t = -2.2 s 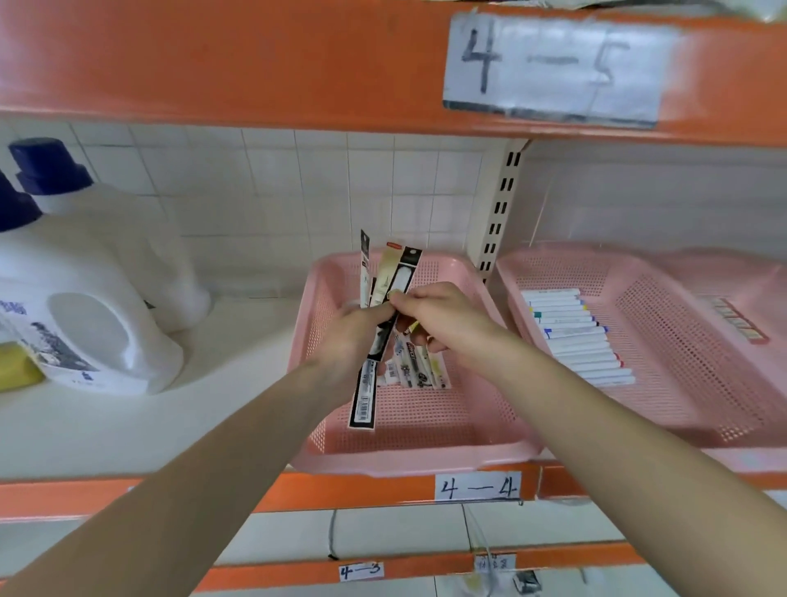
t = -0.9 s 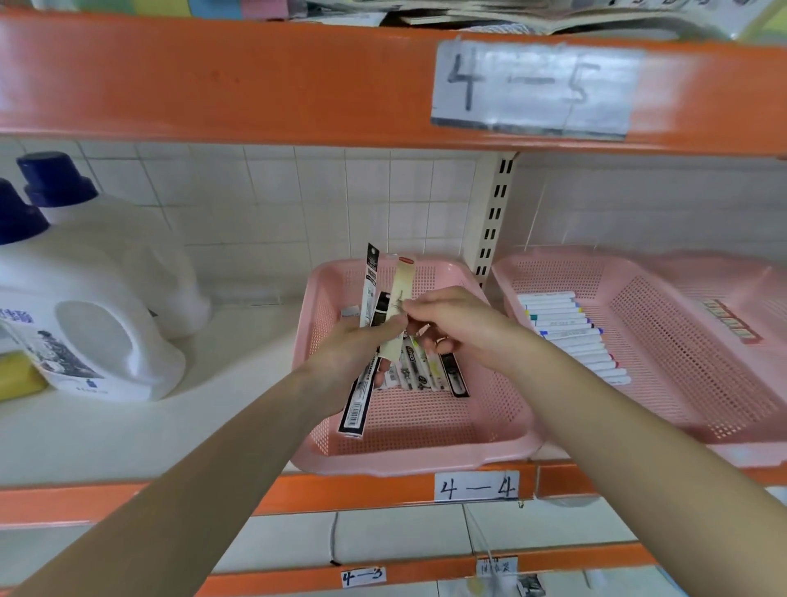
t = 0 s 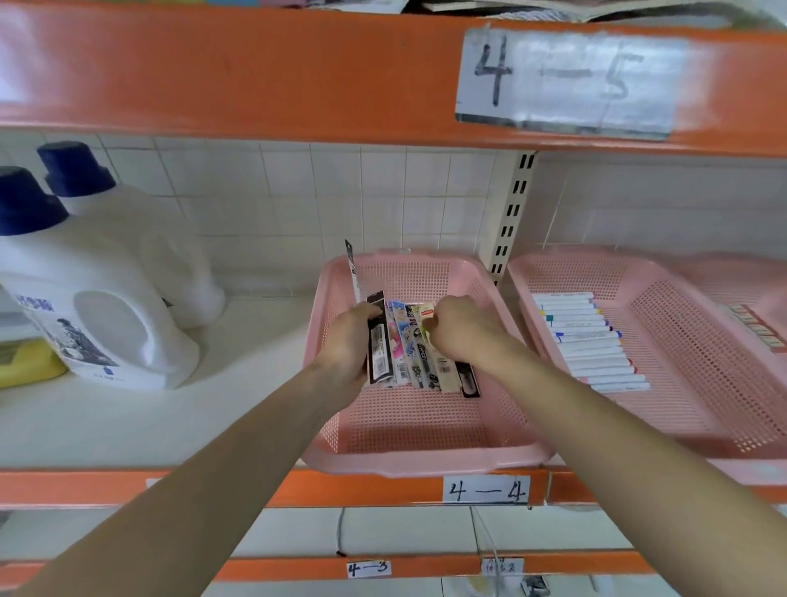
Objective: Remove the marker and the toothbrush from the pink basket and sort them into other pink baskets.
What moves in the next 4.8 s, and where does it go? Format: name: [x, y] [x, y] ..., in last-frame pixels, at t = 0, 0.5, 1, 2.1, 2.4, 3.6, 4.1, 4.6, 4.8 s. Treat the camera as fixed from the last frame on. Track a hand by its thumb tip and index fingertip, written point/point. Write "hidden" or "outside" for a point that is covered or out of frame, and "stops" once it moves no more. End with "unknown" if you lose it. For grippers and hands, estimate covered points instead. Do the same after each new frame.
black packet with barcode: [379, 337] [404, 337] [425, 344] [425, 342] [425, 342] hidden hidden hidden hidden
white packet with black top: [354, 276] [378, 273] [390, 333] [395, 339] [395, 339] hidden hidden hidden hidden
left hand: [380, 317]/[404, 330] [379, 300]/[385, 328] [380, 347]/[378, 352] [401, 387]/[409, 341] [417, 362]/[406, 322] outside outside outside outside
right hand: [436, 324]/[438, 338] [410, 337]/[413, 355] [435, 340]/[438, 345] [436, 389]/[416, 338] [434, 359]/[424, 313] outside outside outside outside

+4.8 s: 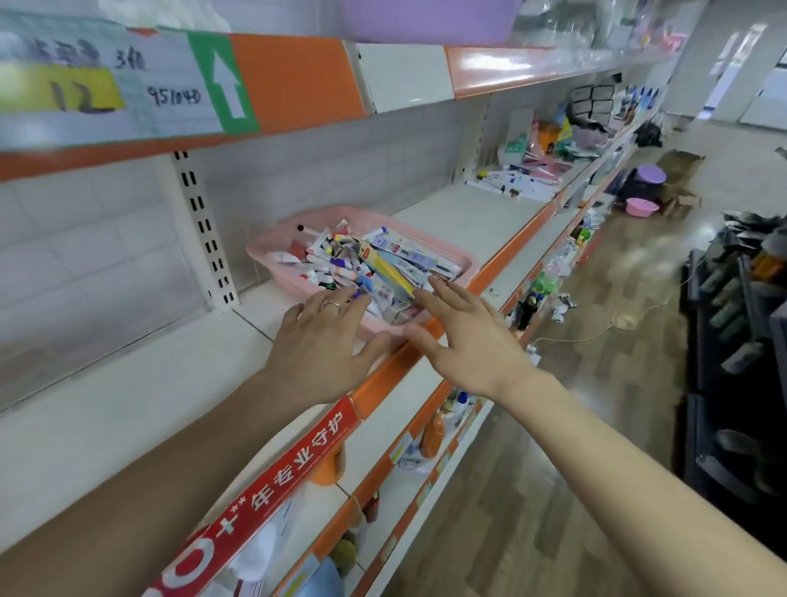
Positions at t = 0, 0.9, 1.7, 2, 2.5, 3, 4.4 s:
blue toothbrush packet: hidden hidden hidden hidden hidden [408, 237] [411, 258]
white marker with red band: hidden [384, 269] [384, 269] [384, 269] [370, 259] [412, 217] hidden
plain white marker: hidden hidden hidden hidden [333, 240] [349, 238] [375, 240]
left hand: [383, 333]/[364, 294] [332, 268]/[307, 269] [339, 260]/[327, 272] [332, 257]/[328, 272] [339, 262]/[344, 264] [364, 257]/[370, 262] [400, 250]/[400, 262]
right hand: [408, 322]/[414, 285] [389, 255]/[393, 254] [381, 268]/[400, 264] [368, 270]/[406, 270] [369, 288]/[389, 280] [396, 223]/[398, 239] [394, 220]/[394, 260]

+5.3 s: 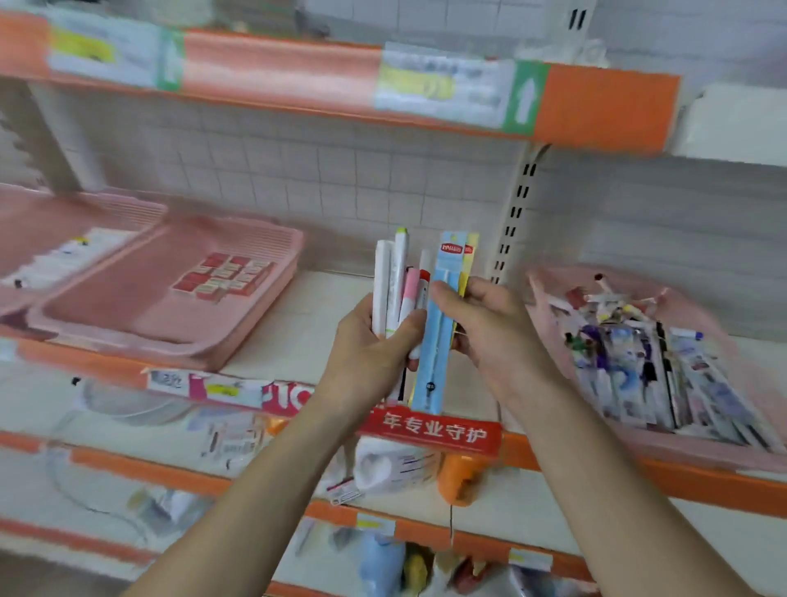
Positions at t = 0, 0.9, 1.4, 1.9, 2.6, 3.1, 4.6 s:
blue toothbrush packet: [439, 322] outside outside outside outside outside outside
yellow toothbrush packet: [466, 289] [12, 327] outside outside outside outside outside
white marker with red band: [422, 289] hidden hidden hidden hidden hidden outside
white marker with pink cap: [406, 314] outside outside outside outside outside outside
white marker with green tip: [397, 281] outside outside outside outside outside outside
plain white marker: [381, 287] outside outside outside outside outside outside
left hand: [423, 308]/[423, 313] outside outside outside outside outside outside
right hand: [433, 286]/[422, 287] [28, 284]/[20, 316] outside outside outside outside outside

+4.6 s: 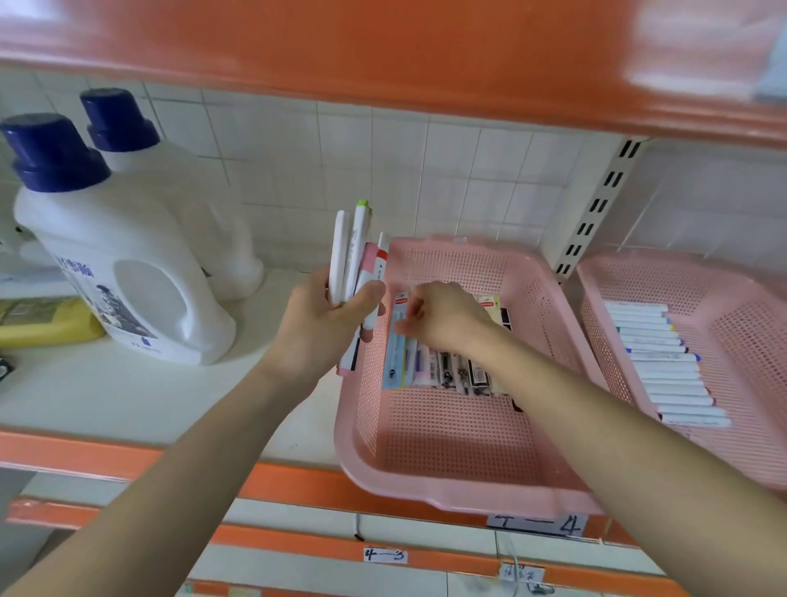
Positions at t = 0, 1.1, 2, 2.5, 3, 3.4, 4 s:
white marker with red band: [375, 286] [702, 299] [630, 337] [670, 346] [728, 359] stops
white marker with black cap: [357, 345] [607, 391] [654, 348] [700, 397] [712, 380] [667, 401] [727, 418]
white marker with pink cap: [358, 308] [606, 361] [637, 354] [687, 380] [649, 392] [652, 392] [717, 395]
white marker with green tip: [355, 250] [639, 309] [664, 295] [749, 317] [688, 310] [683, 306] [744, 314]
plain white marker: hidden hidden hidden [730, 320] [696, 315] [670, 312] [727, 318]
white marker with green tip: [364, 246] hidden hidden hidden hidden hidden [734, 313]
plain white marker: [338, 256] [600, 308] [624, 297] [703, 312] [653, 306] [648, 303] [703, 314]
left hand: [372, 285]/[369, 309] [629, 344]/[620, 366] [660, 306]/[650, 341] [742, 352]/[724, 378] [673, 336]/[659, 364] [674, 332]/[650, 365] [725, 336]/[714, 375]
right hand: [395, 326]/[413, 328] [729, 312]/[728, 348] [661, 338]/[639, 325] [739, 347]/[718, 342] [761, 373]/[768, 370] [709, 404]/[707, 397] [749, 379]/[735, 383]

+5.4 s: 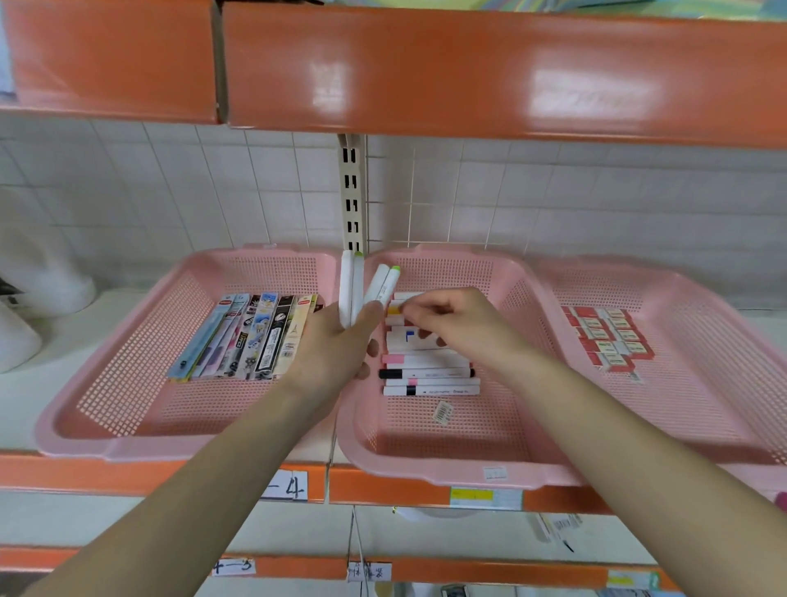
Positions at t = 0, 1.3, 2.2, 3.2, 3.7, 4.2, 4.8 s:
white marker with green tip: [386, 291] [425, 325] [427, 328] [427, 328] [427, 328] [427, 328] hidden
plain white marker: [374, 289] [381, 286] [423, 295] stops
white marker with green tip: [358, 289] [354, 278] [335, 287] [394, 282] [422, 313] [428, 307] [441, 305]
plain white marker: [346, 289] [341, 275] [324, 286] [378, 283] [378, 298] [393, 310] [440, 314]
left hand: [375, 300]/[377, 316] [368, 297]/[364, 308] [345, 307]/[345, 328] [386, 299]/[389, 328] [387, 298]/[375, 345] [363, 321]/[369, 326] [424, 320]/[427, 313]
right hand: [404, 309]/[398, 309] [440, 326]/[438, 318] [459, 297]/[453, 282] [408, 278]/[395, 251] [433, 307]/[425, 299] [452, 301]/[446, 297] [467, 305]/[462, 295]

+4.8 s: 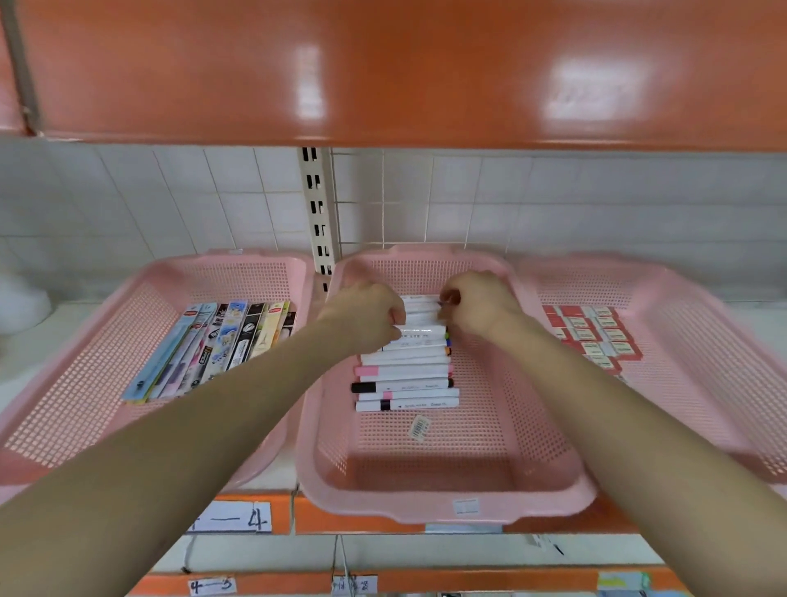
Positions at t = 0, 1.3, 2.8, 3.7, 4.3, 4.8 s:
white marker with green tip: [418, 310] [390, 331] hidden hidden hidden hidden
plain white marker: [416, 321] [391, 341] hidden hidden hidden hidden
left hand: [398, 328]/[403, 320] [366, 385]/[359, 341] outside outside outside outside
right hand: [446, 309]/[441, 298] [478, 374]/[490, 328] outside outside outside outside

